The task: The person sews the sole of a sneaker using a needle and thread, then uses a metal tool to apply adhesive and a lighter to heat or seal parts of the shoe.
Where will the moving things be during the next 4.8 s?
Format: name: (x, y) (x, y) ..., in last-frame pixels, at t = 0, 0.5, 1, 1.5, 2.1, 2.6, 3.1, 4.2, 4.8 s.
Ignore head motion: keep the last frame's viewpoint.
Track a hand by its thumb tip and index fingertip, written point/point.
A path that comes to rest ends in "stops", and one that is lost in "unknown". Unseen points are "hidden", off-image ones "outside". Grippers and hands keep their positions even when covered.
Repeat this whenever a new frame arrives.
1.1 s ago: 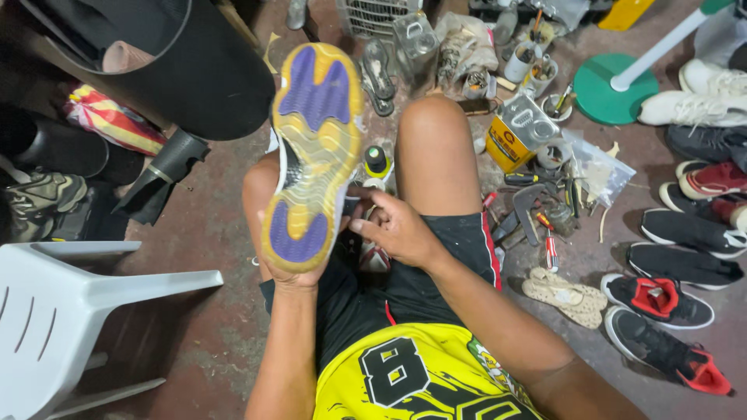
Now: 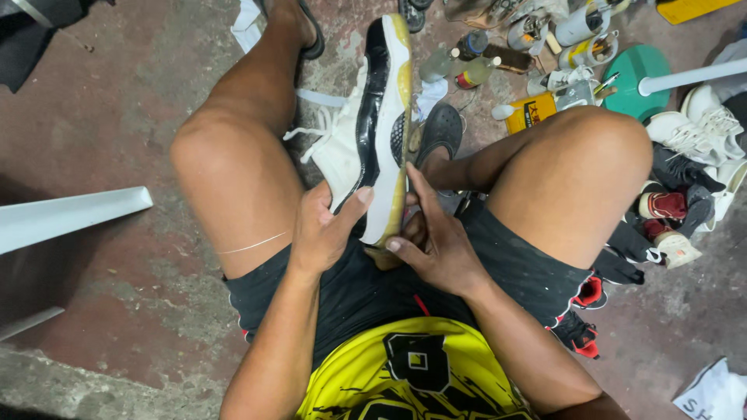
white and black sneaker with yellow sole: (371, 128) (376, 138) (351, 135) (329, 147) (346, 146) (340, 149) (346, 31) (349, 82) (250, 60)
red lighter: (499, 180) (499, 180) (499, 180) (499, 180) (506, 167) (491, 187) (680, 57) (438, 71) (451, 111)
left hand: (366, 194)/(376, 181) (362, 179)/(371, 172) (338, 155)/(342, 153) (347, 148)/(351, 144) (341, 155)/(342, 146) (329, 165)/(329, 148) (321, 62)/(325, 27) (331, 85)/(348, 61) (382, 116)/(375, 98)
right hand: (392, 245)/(416, 166) (385, 238)/(414, 172) (387, 328)/(373, 260) (486, 202)/(481, 205) (501, 167)/(510, 175) (506, 172)/(507, 184) (670, 74)/(675, 63) (434, 88)/(423, 88) (449, 83)/(443, 127)

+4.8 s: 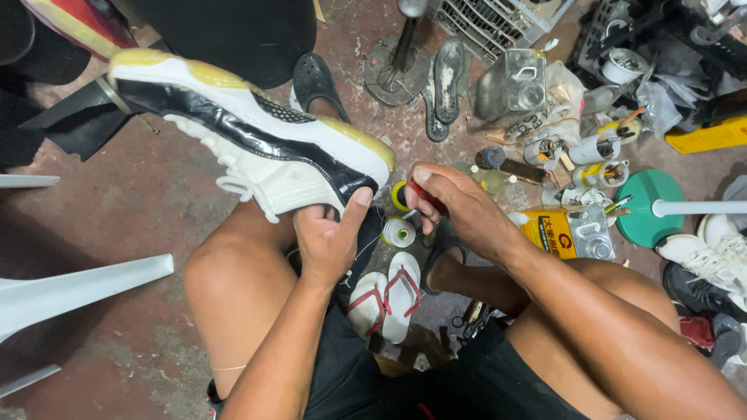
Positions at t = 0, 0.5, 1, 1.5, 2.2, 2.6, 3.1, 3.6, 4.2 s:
white and black sneaker with yellow sole: (257, 134) (259, 136) (263, 135) (270, 134) (324, 152) (352, 156) (369, 168) (387, 173) (417, 223)
red lighter: (426, 196) (429, 196) (427, 196) (425, 195) (714, 211) (463, 302) (501, 235) stops
left hand: (365, 193)/(361, 177) (386, 204)/(376, 186) (384, 203)/(376, 186) (381, 199)/(375, 187) (337, 181)/(329, 164) (358, 170)/(343, 142) (341, 168)/(348, 158) (381, 216)/(379, 188) (417, 310)/(416, 263)
right hand: (424, 173)/(418, 209) (424, 174)/(425, 212) (426, 173)/(419, 211) (421, 175)/(416, 211) (711, 235)/(703, 225) (465, 288)/(458, 289) (449, 280)/(456, 287) (477, 290)/(472, 291) (529, 368)/(522, 334)

